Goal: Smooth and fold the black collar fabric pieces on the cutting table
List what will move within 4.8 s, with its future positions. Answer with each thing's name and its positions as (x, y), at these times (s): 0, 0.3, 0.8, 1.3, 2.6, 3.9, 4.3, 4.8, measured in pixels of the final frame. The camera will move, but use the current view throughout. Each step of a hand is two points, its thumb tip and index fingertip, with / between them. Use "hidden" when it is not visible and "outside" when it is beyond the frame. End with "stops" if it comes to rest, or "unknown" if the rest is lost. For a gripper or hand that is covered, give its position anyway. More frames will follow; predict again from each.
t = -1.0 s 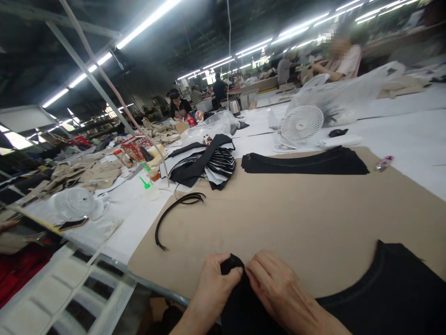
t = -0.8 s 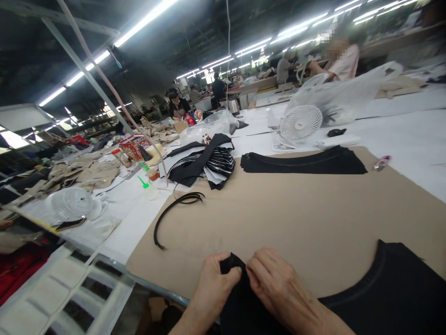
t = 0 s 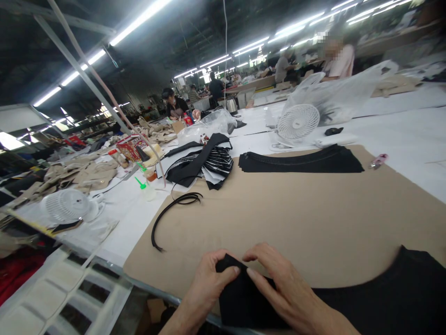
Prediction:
black curved collar fabric piece: (352, 307) (349, 305) (348, 307) (350, 312) (351, 317) (322, 292) (314, 288) (311, 286)
left hand: (242, 270)/(241, 271) (244, 269)/(242, 268) (243, 272)/(242, 271) (243, 272)/(242, 276) (238, 275)/(237, 282) (225, 249)/(238, 246) (228, 251)/(239, 253) (227, 253)/(239, 254)
right hand: (253, 268)/(245, 267) (254, 270)/(244, 260) (254, 268)/(249, 275) (255, 267)/(252, 277) (250, 268)/(247, 279) (247, 264)/(239, 254) stops

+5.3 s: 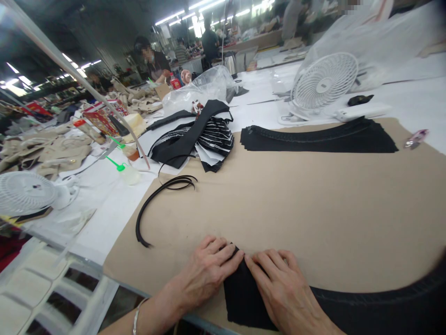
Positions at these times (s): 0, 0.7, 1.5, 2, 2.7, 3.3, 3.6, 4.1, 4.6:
black curved collar fabric piece: (355, 312) (357, 314) (362, 324) (373, 333) outside outside outside (377, 187) (318, 131)
left hand: (232, 265)/(244, 255) (225, 261)/(240, 253) (225, 261)/(241, 251) (228, 258)/(244, 251) (230, 258)/(240, 243) (234, 272)/(237, 267) unknown
right hand: (262, 272)/(245, 260) (263, 274)/(244, 255) (261, 282)/(244, 258) (262, 275)/(250, 255) (274, 280)/(258, 257) (306, 309)/(301, 292) (318, 313)/(312, 295) (415, 190)/(404, 192) (346, 132)/(350, 129)

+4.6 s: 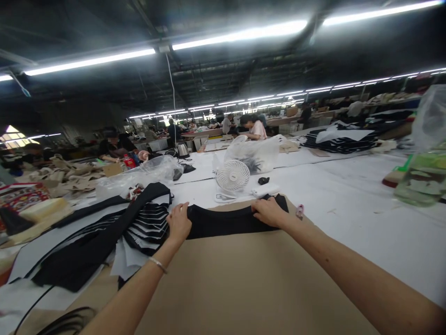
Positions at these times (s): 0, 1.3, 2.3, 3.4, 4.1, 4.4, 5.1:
black curved collar fabric piece: (226, 223) (244, 235) stops
left hand: (187, 217)/(191, 205) outside outside outside outside outside outside
right hand: (253, 216)/(255, 212) outside unknown

